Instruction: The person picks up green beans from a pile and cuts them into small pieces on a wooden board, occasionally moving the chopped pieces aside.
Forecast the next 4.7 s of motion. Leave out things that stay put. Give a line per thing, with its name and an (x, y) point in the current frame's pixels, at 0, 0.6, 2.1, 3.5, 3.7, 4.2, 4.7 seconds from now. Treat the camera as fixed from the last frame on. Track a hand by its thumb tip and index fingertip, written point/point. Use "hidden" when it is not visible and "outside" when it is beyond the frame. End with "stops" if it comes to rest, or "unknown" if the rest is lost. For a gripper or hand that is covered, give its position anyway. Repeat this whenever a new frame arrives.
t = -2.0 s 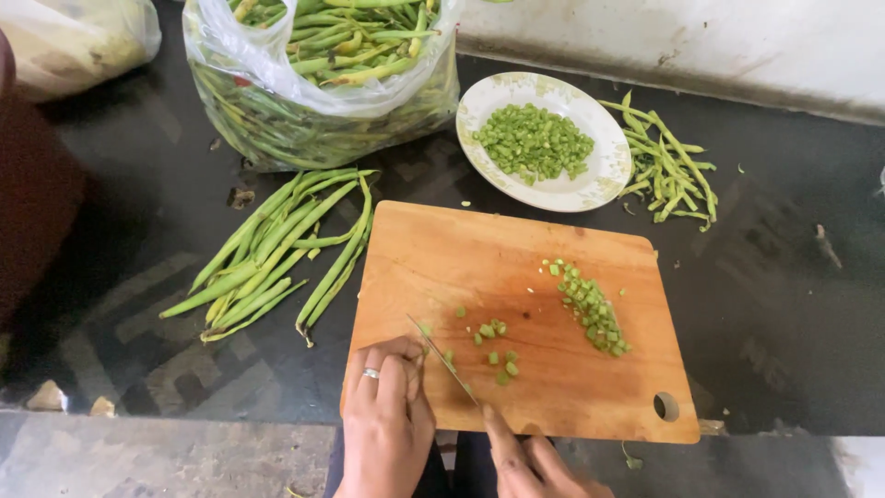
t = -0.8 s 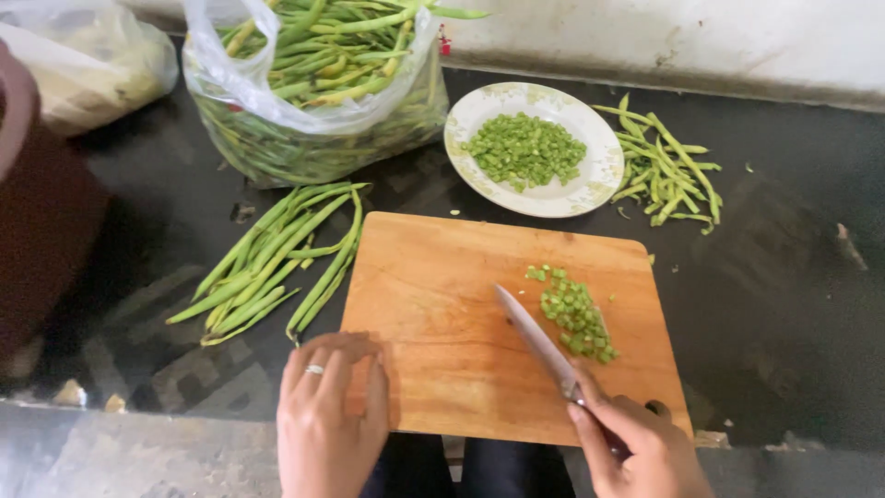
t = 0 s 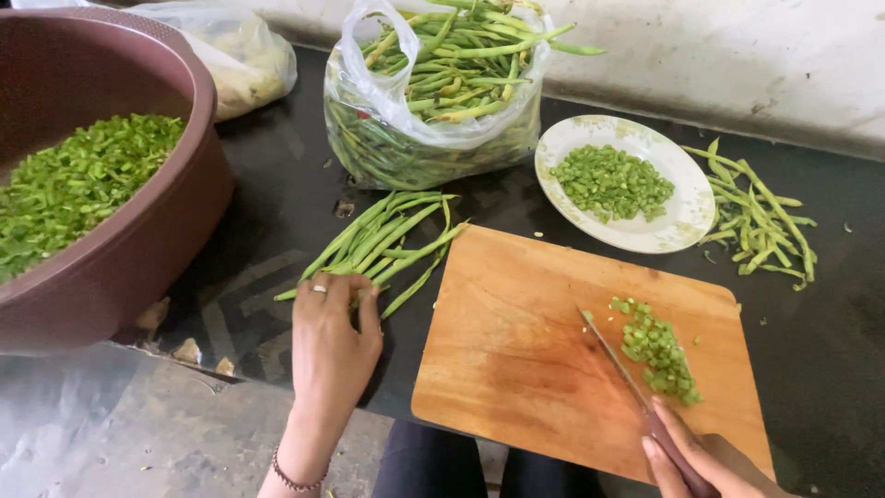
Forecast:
kitchen knife with brown handle: (639, 397) (639, 398) (608, 395) (579, 391) (574, 389) (540, 333) (559, 335)
long green bean: (408, 260) (371, 377) (468, 372) (463, 379) (462, 382) (462, 395) (460, 390)
left hand: (371, 292)/(364, 289) (365, 321)/(381, 330) (535, 359)/(541, 312) (530, 367)/(535, 355) (528, 369)/(533, 353) (528, 372)/(527, 362) (518, 354)/(514, 349)
right hand: (658, 448)/(666, 400) (656, 447)/(668, 412) (630, 456)/(636, 409) (605, 444)/(589, 377) (601, 447)/(577, 380) (574, 401)/(547, 311) (573, 367)/(606, 374)

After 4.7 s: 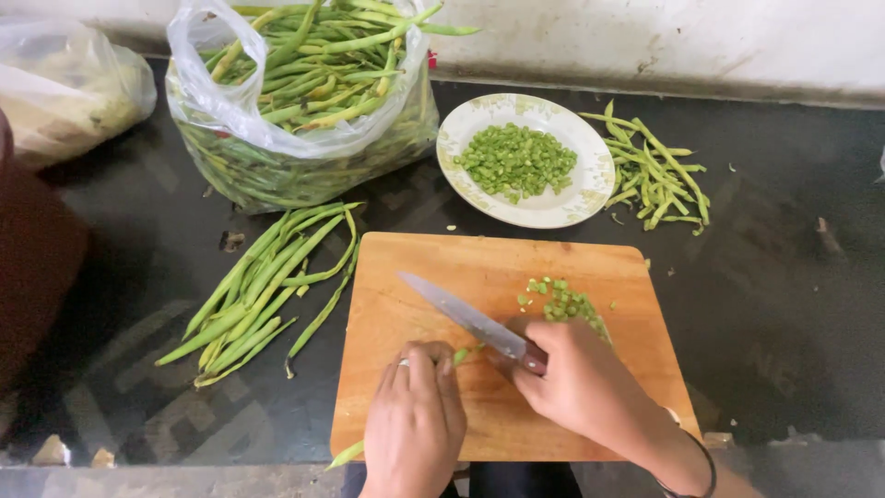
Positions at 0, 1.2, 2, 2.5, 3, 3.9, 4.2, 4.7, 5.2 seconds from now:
kitchen knife with brown handle: (488, 332) (450, 356) (490, 365) (523, 388) (489, 387) (494, 344) (554, 379) (745, 277) (691, 182)
long green bean: (397, 409) (390, 395) (415, 389) (400, 402) (405, 408) (418, 420) (513, 488) (464, 445) (414, 400)
left hand: (447, 363)/(443, 358) (323, 402)/(341, 403) (419, 398)/(414, 378) (460, 379)/(459, 370) (463, 393)/(464, 371) (471, 408)/(462, 397) (534, 471)/(527, 445) (556, 470)/(548, 472) (463, 383)/(470, 360)
right hand: (506, 363)/(539, 363) (464, 389)/(514, 389) (525, 416)/(501, 364) (568, 432)/(547, 393) (511, 482)/(491, 433) (506, 398)/(513, 401) (553, 452)/(555, 452) (693, 319)/(686, 342) (699, 234)/(690, 228)

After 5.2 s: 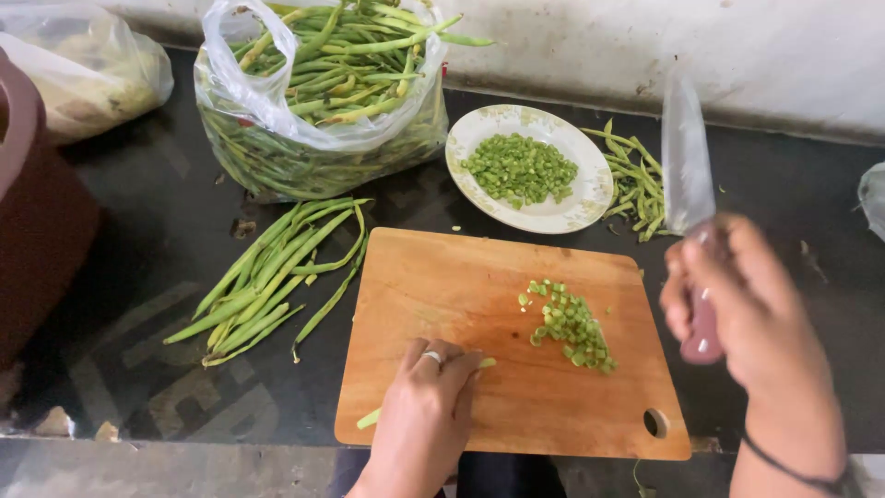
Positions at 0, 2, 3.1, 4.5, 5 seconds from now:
kitchen knife with brown handle: (690, 201) hidden (793, 169) hidden hidden
long green bean: (422, 391) (438, 369) (439, 419) (471, 382) (474, 378)
left hand: (469, 377)/(478, 355) (455, 391)/(456, 381) (456, 388)/(456, 374) (484, 364)/(486, 359) (483, 357)/(483, 346)

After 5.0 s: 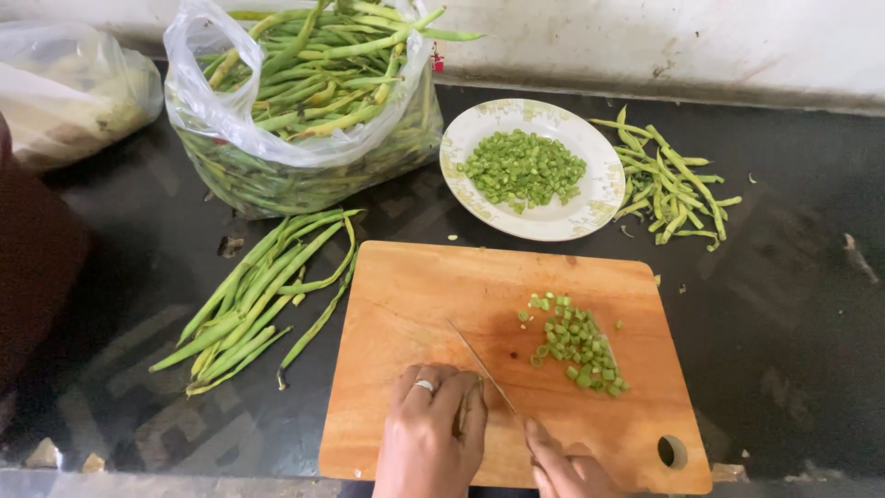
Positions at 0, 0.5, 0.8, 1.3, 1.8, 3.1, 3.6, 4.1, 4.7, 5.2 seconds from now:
kitchen knife with brown handle: hidden (505, 409) (485, 391) (507, 418) (481, 393) hidden hidden hidden (529, 439) (502, 396)
long green bean: (462, 415) (463, 419) (464, 424) (464, 419) (462, 426) (459, 424) (462, 426) stops
left hand: (474, 390)/(472, 379) (473, 394)/(472, 386) (476, 402)/(476, 390) (471, 398)/(468, 389) (471, 402)/(470, 397) (472, 405)/(468, 394) (471, 405)/(467, 399) (472, 407)/(466, 403) (473, 407)/(466, 402) (477, 422)/(473, 410)

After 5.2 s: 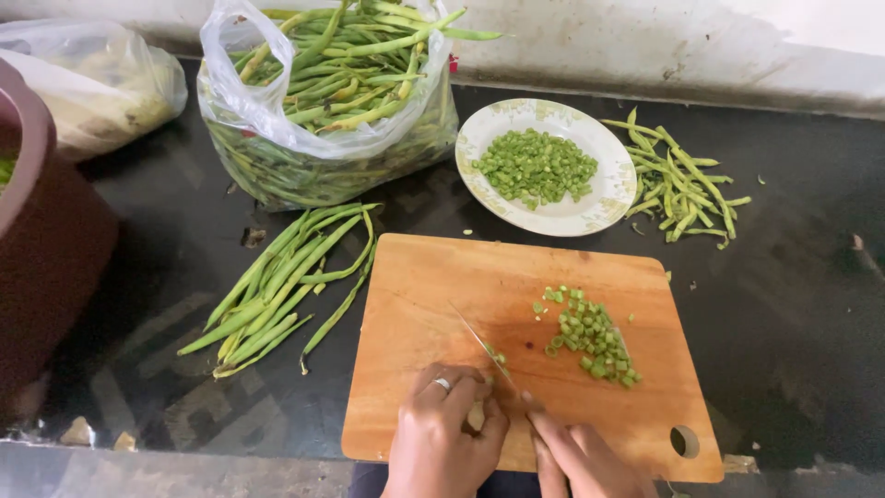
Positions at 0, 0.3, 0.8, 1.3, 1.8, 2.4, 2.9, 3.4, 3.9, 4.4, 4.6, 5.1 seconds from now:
kitchen knife with brown handle: (512, 385) (510, 406) (494, 383) (535, 413) (507, 409) (532, 415) (513, 428) (489, 392) (513, 419) (510, 411) (488, 394) (527, 427)
long green bean: (476, 414) (475, 412) (476, 417) (474, 415) (476, 416) (473, 417) (464, 418) (461, 420) (459, 410) (461, 415) stops
left hand: (488, 404)/(484, 392) (486, 397)/(481, 396) (487, 400)/(484, 396) (486, 394)/(481, 392) (483, 396)/(477, 397) (482, 397)/(478, 393) (480, 403)/(477, 403) (480, 405)/(479, 398) (472, 393)/(467, 393) stops
right hand: (548, 448)/(530, 400) (549, 465)/(539, 432) (538, 444)/(522, 410) (571, 463)/(564, 435) (548, 461)/(535, 434) (558, 470)/(548, 432) (559, 476)/(544, 455) (530, 451)/(510, 403) (553, 461)/(559, 446) (540, 448)/(541, 435) (520, 438)/(520, 418) (567, 460)/(569, 458)

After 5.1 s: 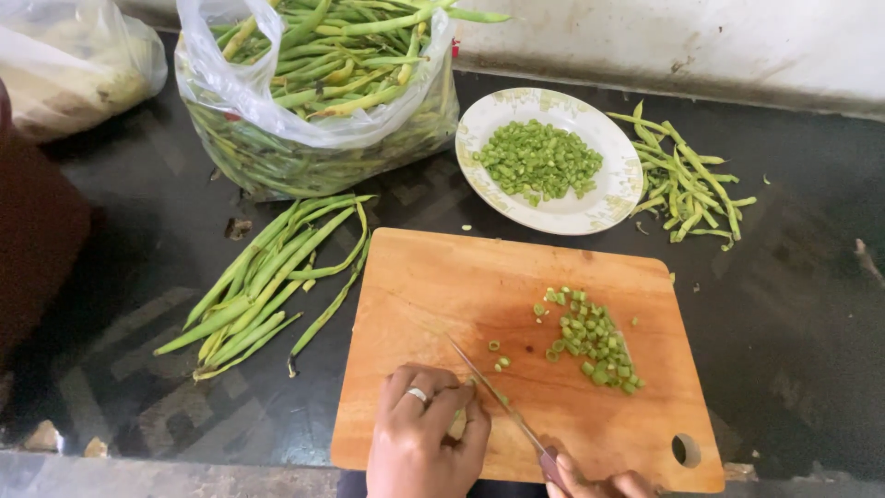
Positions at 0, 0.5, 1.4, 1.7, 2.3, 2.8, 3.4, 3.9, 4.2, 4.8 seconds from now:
kitchen knife with brown handle: (523, 426) (514, 417) (517, 415) (518, 419) (480, 374) (509, 415) (491, 393) (504, 407) (502, 411) (476, 378)
right hand: (561, 459)/(565, 458) (549, 459)/(554, 440) (544, 458)/(546, 435) (546, 457)/(555, 437) (509, 432)/(506, 400) (544, 456)/(548, 437) (524, 441)/(522, 417) (538, 452)/(539, 426) (534, 458)/(537, 428) (505, 425)/(505, 390)

